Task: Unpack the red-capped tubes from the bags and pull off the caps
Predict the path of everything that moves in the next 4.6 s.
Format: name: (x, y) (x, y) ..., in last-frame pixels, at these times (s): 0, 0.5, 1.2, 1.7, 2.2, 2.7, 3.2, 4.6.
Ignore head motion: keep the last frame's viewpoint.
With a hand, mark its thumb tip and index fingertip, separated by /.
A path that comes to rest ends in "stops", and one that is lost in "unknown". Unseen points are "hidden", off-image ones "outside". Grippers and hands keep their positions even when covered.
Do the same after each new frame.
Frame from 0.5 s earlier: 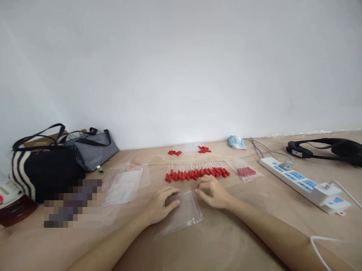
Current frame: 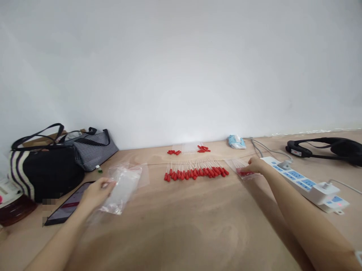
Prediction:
clear zip bag: (242, 169) (229, 181) (193, 215) (183, 205) (183, 207) (183, 207) (182, 207) (190, 201)
left hand: (118, 183)/(114, 185) (120, 182)/(111, 175) (189, 222)/(193, 196) (188, 207)/(192, 190) (190, 199)/(198, 199) (191, 199)/(193, 201) (190, 199)/(192, 201) (179, 190)/(176, 197)

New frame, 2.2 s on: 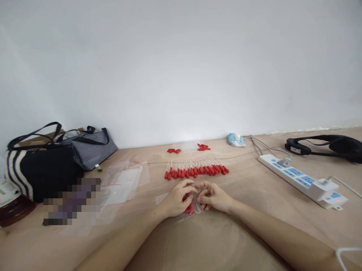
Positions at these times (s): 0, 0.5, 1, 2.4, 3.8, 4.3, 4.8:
clear zip bag: (184, 205) (183, 205) (183, 205) (190, 199) (191, 200) (189, 199) (189, 198)
bunch of red-capped tubes: hidden hidden hidden (186, 196) (178, 193) (143, 169) (169, 168)
left hand: (190, 197)/(198, 197) (191, 197)/(193, 198) (190, 197)/(192, 199) (179, 188)/(177, 195) (176, 193)/(179, 194) (142, 170)/(143, 170) (171, 169)/(172, 167)
right hand: (197, 202)/(196, 190) (197, 205)/(196, 196) (199, 203)/(197, 205) (196, 211)/(196, 193) (198, 205)/(191, 195) stops

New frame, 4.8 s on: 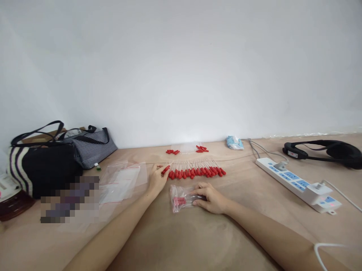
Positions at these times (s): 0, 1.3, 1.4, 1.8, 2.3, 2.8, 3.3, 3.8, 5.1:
clear zip bag: (184, 199) (184, 199) (185, 200) (183, 200) (183, 198) (184, 199) (181, 210) (180, 210) (120, 184)
bunch of red-capped tubes: (184, 201) (180, 202) (178, 202) (161, 192) (174, 165) hidden hidden hidden hidden
left hand: (169, 170)/(170, 168) (180, 209)/(183, 200) (179, 210)/(183, 199) (158, 194)/(157, 189) (174, 168)/(175, 165) (188, 172)/(184, 171) (179, 209)/(186, 193) (171, 201)/(169, 196) (167, 199)/(168, 191)
right hand: (193, 205)/(188, 198) (193, 205)/(187, 199) (192, 205)/(187, 198) (193, 205)/(188, 200) (193, 205)/(189, 200) (193, 204)/(188, 199) (190, 216)/(182, 198) (194, 223)/(183, 196) (192, 213)/(186, 194)

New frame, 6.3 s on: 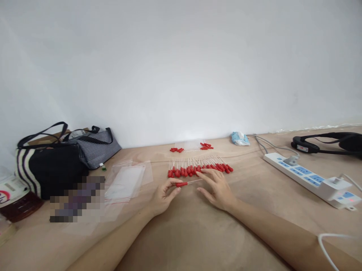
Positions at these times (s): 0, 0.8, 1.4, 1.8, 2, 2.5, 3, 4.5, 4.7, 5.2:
clear tube: (193, 181) (193, 190) (193, 191) (198, 189) (195, 183) (196, 182) (195, 184) stops
red cap: (181, 184) (186, 191) (187, 194) (179, 188) (175, 187) (174, 185) (177, 187) stops
left hand: (178, 189)/(181, 183) (186, 193)/(190, 192) (184, 195)/(191, 197) (178, 190)/(184, 188) (175, 187)/(178, 188) (179, 188)/(173, 185) (172, 189)/(172, 182) (185, 194)/(185, 193) (188, 199)/(191, 192) (189, 199)/(193, 196)
right hand: (200, 189)/(197, 174) (196, 192)/(191, 190) (197, 193)/(195, 196) (201, 191)/(198, 193) (204, 188)/(197, 185) (202, 186)/(197, 187) (197, 198)/(193, 186) (199, 193)/(194, 190) (199, 194)/(194, 194) (198, 198)/(192, 196)

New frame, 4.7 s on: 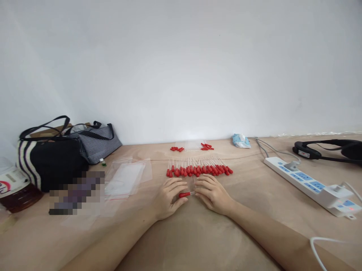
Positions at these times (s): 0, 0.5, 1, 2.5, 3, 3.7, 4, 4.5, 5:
clear tube: (194, 193) (194, 195) (194, 196) (197, 186) stops
red cap: (184, 195) (187, 196) (185, 197) (171, 184) stops
clear tube: hidden hidden hidden hidden (171, 164) (193, 192) (194, 192) (194, 194) (194, 196)
red cap: hidden hidden hidden hidden (169, 174) (183, 193) (185, 192) (186, 194) (188, 197)
left hand: (186, 198)/(189, 191) (187, 198)/(191, 196) (179, 195)/(182, 198) (174, 181)/(169, 184) (176, 172)/(173, 174) (179, 194)/(181, 193) (184, 197)/(186, 191) (187, 196)/(190, 195) (185, 197)/(186, 201)
right hand: (198, 194)/(192, 194) (196, 198)/(191, 195) (201, 195)/(198, 196) (199, 187)/(198, 188) (203, 188)/(201, 190) (196, 197)/(191, 188) (198, 194)/(192, 191) (196, 197)/(191, 193) (197, 198)/(195, 198)

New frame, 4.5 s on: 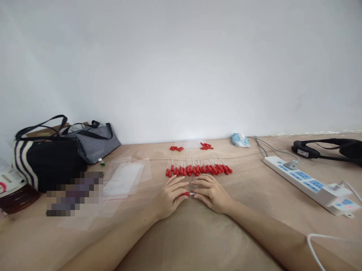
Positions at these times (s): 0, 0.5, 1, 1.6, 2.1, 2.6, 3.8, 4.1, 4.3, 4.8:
clear tube: (193, 194) (194, 196) (202, 188) (203, 182) hidden hidden hidden hidden hidden hidden
red cap: (186, 194) (187, 197) (171, 189) (167, 182) (166, 184) (166, 184) hidden hidden hidden hidden
clear tube: hidden hidden (169, 164) (169, 164) (167, 164) (165, 162) (193, 194) stops
red cap: hidden hidden (167, 172) (167, 172) (167, 173) (163, 173) (185, 194) stops
left hand: (186, 196)/(189, 195) (185, 197)/(185, 201) (170, 189)/(174, 190) (169, 182)/(163, 182) (168, 168)/(165, 176) (164, 169)/(162, 176) (187, 196)/(189, 193) (187, 198)/(188, 197) (187, 199)/(187, 199) (184, 195)/(185, 198)
right hand: (195, 197)/(191, 193) (197, 198)/(195, 198) (206, 190)/(201, 188) (209, 186)/(206, 187) (196, 192)/(195, 190) (201, 186)/(199, 182) (195, 198)/(190, 190) (195, 199)/(192, 197) (196, 198)/(193, 198) (198, 197)/(194, 196)

